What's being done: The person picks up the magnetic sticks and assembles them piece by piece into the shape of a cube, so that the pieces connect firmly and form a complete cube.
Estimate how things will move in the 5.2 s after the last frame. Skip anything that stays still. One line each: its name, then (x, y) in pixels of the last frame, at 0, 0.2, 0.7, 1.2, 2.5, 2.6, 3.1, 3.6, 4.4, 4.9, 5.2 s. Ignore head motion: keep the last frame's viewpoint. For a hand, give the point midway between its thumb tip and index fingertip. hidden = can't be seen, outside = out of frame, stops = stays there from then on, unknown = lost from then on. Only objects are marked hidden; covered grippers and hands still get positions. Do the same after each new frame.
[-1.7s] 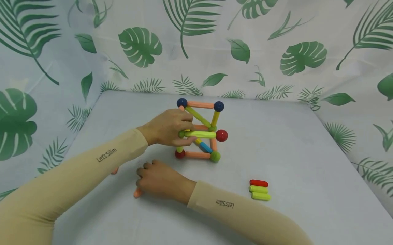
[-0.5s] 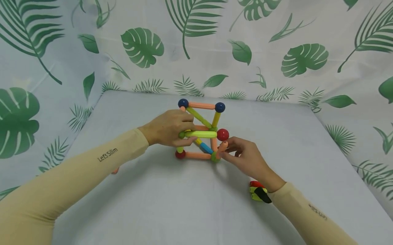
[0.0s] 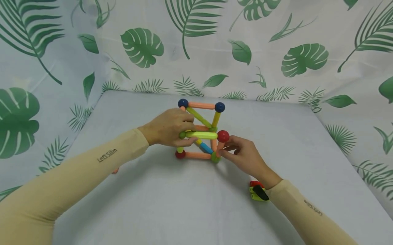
short red magnetic stick: (257, 184) (257, 184) (257, 184) (257, 184) (257, 179) (257, 179) (255, 178) (230, 178) (196, 162) (193, 156) (188, 154)
left hand: (202, 136) (200, 133) (195, 131) (194, 130) (196, 121) (196, 122) (196, 125) stops
right hand: (226, 150) (225, 150) (224, 152) (248, 170) (260, 182) (260, 183) (258, 182) (234, 181) (201, 164) (198, 157) (196, 152)

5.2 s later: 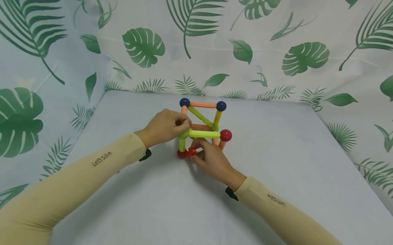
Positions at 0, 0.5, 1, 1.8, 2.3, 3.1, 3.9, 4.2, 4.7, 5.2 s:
long salmon magnetic stick: (120, 166) (120, 166) (120, 166) (120, 166) (118, 160) hidden (184, 165) (204, 146) (207, 144) (209, 144)
right hand: (198, 151) (197, 147) (198, 147) (167, 193) (132, 176) (141, 182) (192, 165) (214, 149) (219, 145) (224, 147)

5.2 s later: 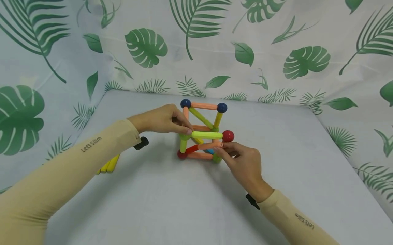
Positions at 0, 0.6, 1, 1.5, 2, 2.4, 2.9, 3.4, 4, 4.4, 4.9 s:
magnetic stick and ball cube frame: (203, 132) (204, 131) (204, 131) (204, 131) (200, 135) (198, 137) (197, 136) (197, 137) (197, 139) (198, 139) (202, 137)
long salmon magnetic stick: (221, 149) (221, 149) (221, 149) (222, 148) (211, 159) (190, 158) (190, 158) (185, 158) (182, 172) (192, 166) (205, 157)
long salmon magnetic stick: (210, 145) (211, 144) (210, 143) (182, 151) (182, 151) (182, 151) (182, 151) (182, 151) (187, 157) (190, 154) (194, 149)
left hand: (198, 133) (200, 133) (200, 133) (200, 135) (190, 125) (187, 125) (179, 125) (176, 151) (181, 165) (193, 165) (205, 143)
right hand: (224, 148) (233, 140) (230, 137) (226, 153) (215, 166) (202, 165) (202, 169) (193, 172) (191, 169) (198, 168) (206, 152)

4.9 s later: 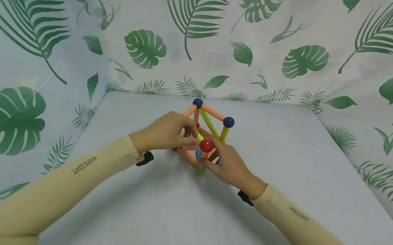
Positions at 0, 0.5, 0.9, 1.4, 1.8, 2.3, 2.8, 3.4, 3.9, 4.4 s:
long salmon magnetic stick: (204, 157) (207, 153) (208, 153) (209, 154) (207, 158) (207, 158) (207, 157) (191, 154) stops
long salmon magnetic stick: (192, 148) (194, 145) (196, 144) (197, 145) (198, 145) (183, 144) stops
left hand: (204, 143) (210, 138) (213, 139) (215, 144) (210, 140) (195, 129) (190, 126) (187, 124) (183, 122) (183, 115)
right hand: (205, 151) (209, 148) (210, 150) (209, 152) (210, 144) (208, 140) (213, 147) (212, 149) (217, 143) (228, 139)

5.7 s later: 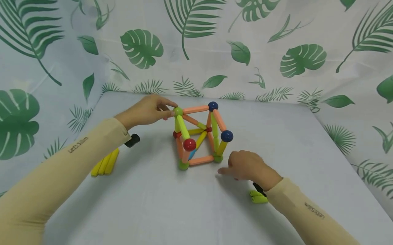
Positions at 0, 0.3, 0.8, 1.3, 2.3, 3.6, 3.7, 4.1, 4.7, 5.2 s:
long yellow magnetic stick: (112, 162) (112, 162) (112, 162) (110, 162) (158, 214) (209, 145) (209, 144) stops
left hand: (184, 111) (184, 111) (185, 110) (185, 110) (195, 121) (204, 146) (203, 146) (204, 145) (198, 147) (196, 147)
right hand: (230, 174) (202, 204) (141, 192) (120, 174) (168, 211) (217, 145) (223, 144) (229, 141) (234, 149) (226, 152)

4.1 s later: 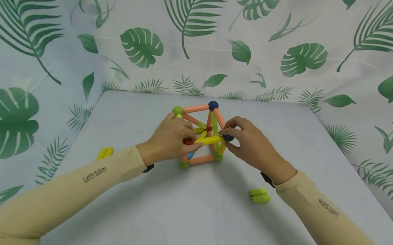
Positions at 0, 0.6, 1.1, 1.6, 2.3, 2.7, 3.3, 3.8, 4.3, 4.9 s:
short lime magnetic stick: (259, 192) (259, 192) (259, 192) (259, 192) (259, 192) (254, 189) (212, 165) (210, 158) stops
left hand: (204, 144) (198, 146) (197, 147) (196, 146) (195, 145) (194, 144) (194, 144) (193, 143) (193, 144) (195, 140)
right hand: (229, 140) (235, 148) (226, 151) (229, 159) (262, 188) (257, 190) (216, 167) (215, 160) (215, 158) (179, 201)

